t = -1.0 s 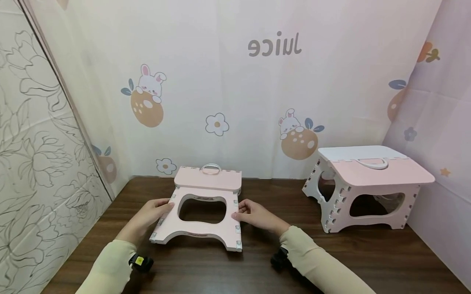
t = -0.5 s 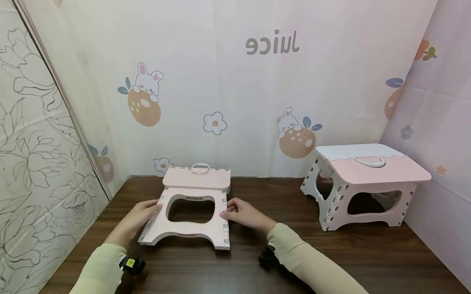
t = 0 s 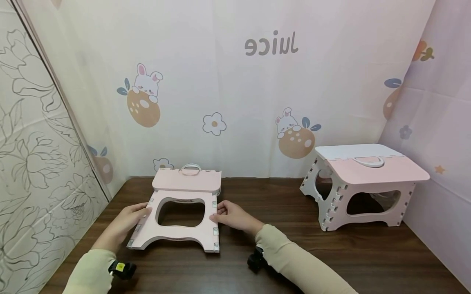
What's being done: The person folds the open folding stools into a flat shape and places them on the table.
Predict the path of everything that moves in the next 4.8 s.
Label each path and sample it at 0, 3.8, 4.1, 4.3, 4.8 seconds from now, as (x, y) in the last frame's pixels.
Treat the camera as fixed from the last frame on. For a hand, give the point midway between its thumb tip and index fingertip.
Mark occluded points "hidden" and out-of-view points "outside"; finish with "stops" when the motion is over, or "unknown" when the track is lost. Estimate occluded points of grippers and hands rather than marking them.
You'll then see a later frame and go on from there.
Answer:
pink folding stool: (183, 195) (145, 206) stops
right hand: (220, 215) (179, 223) (179, 223) (180, 223) (181, 218)

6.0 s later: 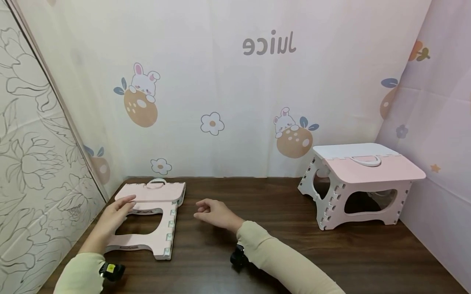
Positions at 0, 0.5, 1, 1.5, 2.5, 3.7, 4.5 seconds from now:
left hand: (139, 199) (161, 198) (175, 198) (194, 198) (217, 197) (240, 193) (256, 191)
right hand: (201, 211) (210, 209) (223, 206) (235, 203) (254, 202) (286, 191) (312, 185)

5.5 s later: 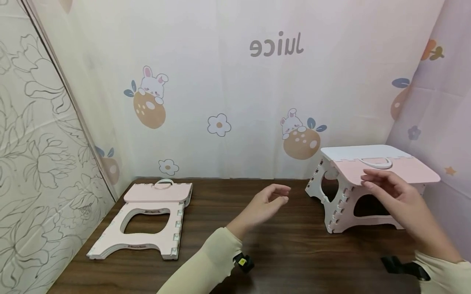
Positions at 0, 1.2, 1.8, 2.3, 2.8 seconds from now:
left hand: (298, 194) (341, 185) (349, 182) (354, 183) (356, 184)
right hand: (375, 180) (426, 178) (436, 179) (443, 185) (443, 184)

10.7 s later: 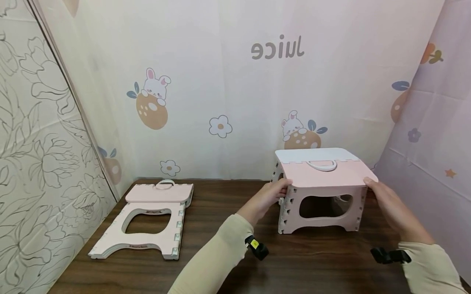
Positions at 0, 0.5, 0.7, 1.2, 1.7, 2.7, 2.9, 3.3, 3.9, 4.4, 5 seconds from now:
pink and white folding stool: (322, 183) (317, 183) (316, 183) (311, 183) (303, 184) (299, 183) (298, 183) (294, 183) (286, 183) (279, 183) (271, 182)
left hand: (299, 183) (293, 183) (291, 183) (285, 184) (277, 184) (273, 182) (271, 181) (267, 181) (258, 181) (252, 181) (243, 180)

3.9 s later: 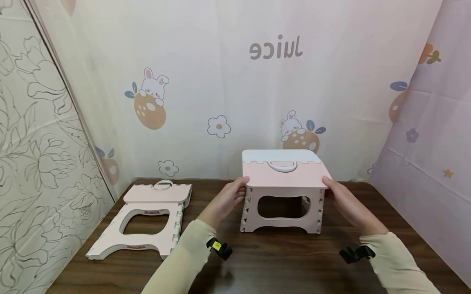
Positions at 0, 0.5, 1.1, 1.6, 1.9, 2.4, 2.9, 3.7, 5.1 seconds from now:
pink and white folding stool: (284, 184) (277, 183) (269, 183) (263, 182) (259, 182) (255, 182) (251, 182) stops
left hand: (257, 181) (251, 181) (241, 181) (235, 180) (231, 180) (226, 180) (222, 180) (219, 179) (224, 201)
right hand: (329, 176) (321, 175) (313, 176) (306, 175) unknown

